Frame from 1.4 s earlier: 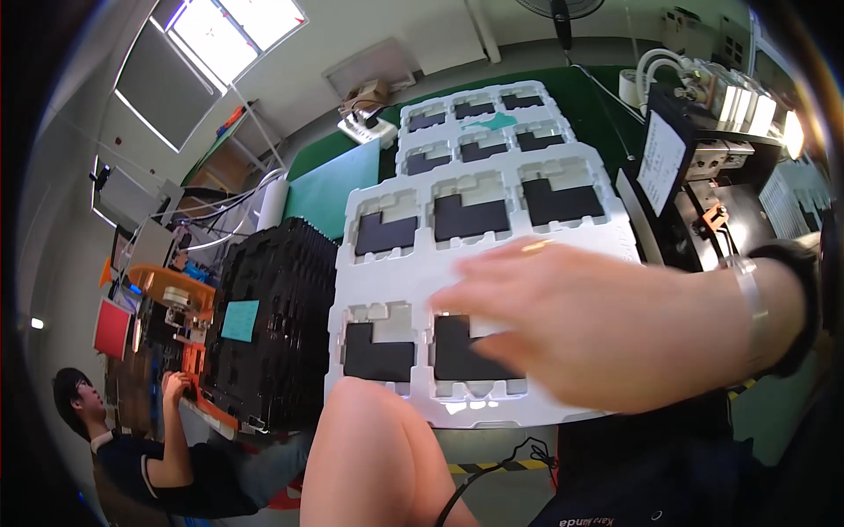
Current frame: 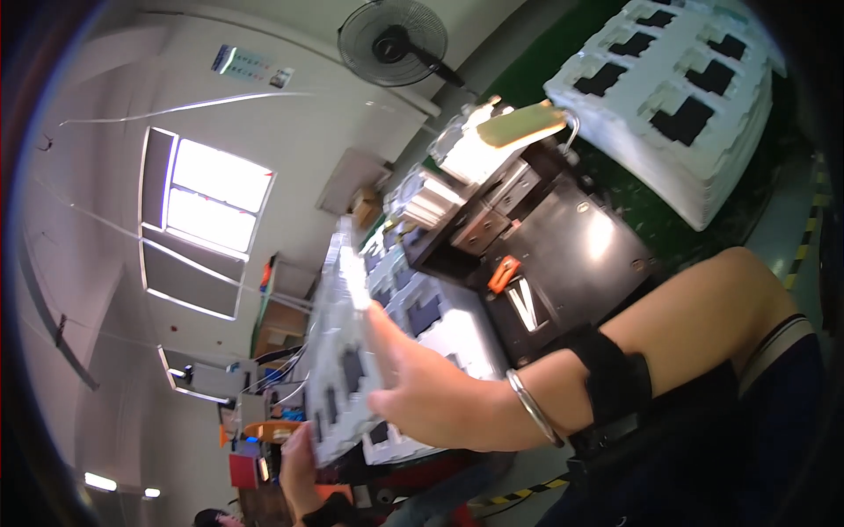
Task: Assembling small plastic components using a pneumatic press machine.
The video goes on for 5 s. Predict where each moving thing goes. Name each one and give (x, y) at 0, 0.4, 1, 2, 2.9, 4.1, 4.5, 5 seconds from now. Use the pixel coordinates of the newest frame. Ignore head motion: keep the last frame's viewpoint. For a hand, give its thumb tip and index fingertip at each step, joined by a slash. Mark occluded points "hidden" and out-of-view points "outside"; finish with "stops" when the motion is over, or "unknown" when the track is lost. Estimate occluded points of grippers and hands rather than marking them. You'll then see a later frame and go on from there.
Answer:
white plastic tray of black parts: (340, 353) (399, 109) (672, 76) (627, 79) stops
black L-shaped plastic part: (423, 315) (423, 315) (423, 315) (423, 315) (425, 324) (561, 256) (549, 266) (532, 248)
black L-shaped plastic part: hidden (359, 373) (359, 373) (359, 373) (404, 363) (405, 371) stops
left hand: (306, 421)/(315, 420) (244, 348)/(256, 317) (694, 165)/(646, 153) (357, 356)/(356, 355) (409, 360)/(409, 347) (586, 414)/(577, 320) (582, 415)/(571, 320) (565, 381)/(543, 282)
right hand: (383, 390)/(387, 307) outside (748, 41)/(734, 34) (470, 277)/(442, 262) (456, 318)/(442, 305) (576, 284)/(551, 267) (587, 303)/(559, 263) (563, 260)/(549, 240)

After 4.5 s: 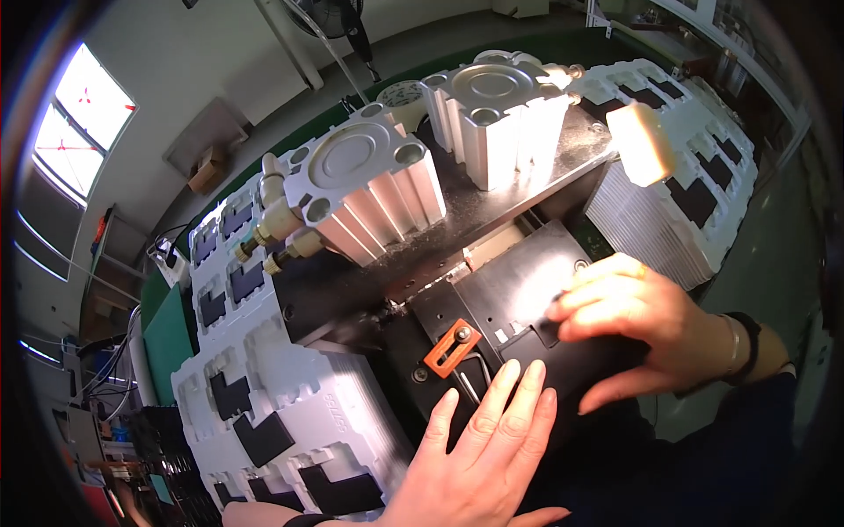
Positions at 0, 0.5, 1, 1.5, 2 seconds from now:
black L-shaped plastic part: (541, 343) (491, 298) (492, 291) (510, 380) (188, 391)
left hand: (557, 508)/(543, 406) (519, 470)/(505, 353) (551, 454)/(514, 346) (491, 419)/(489, 378) (168, 392)/(167, 383)
right hand: (582, 394)/(561, 342) (540, 328)/(529, 298) (543, 320)/(530, 291) (568, 389)/(564, 391) (293, 455)/(275, 416)

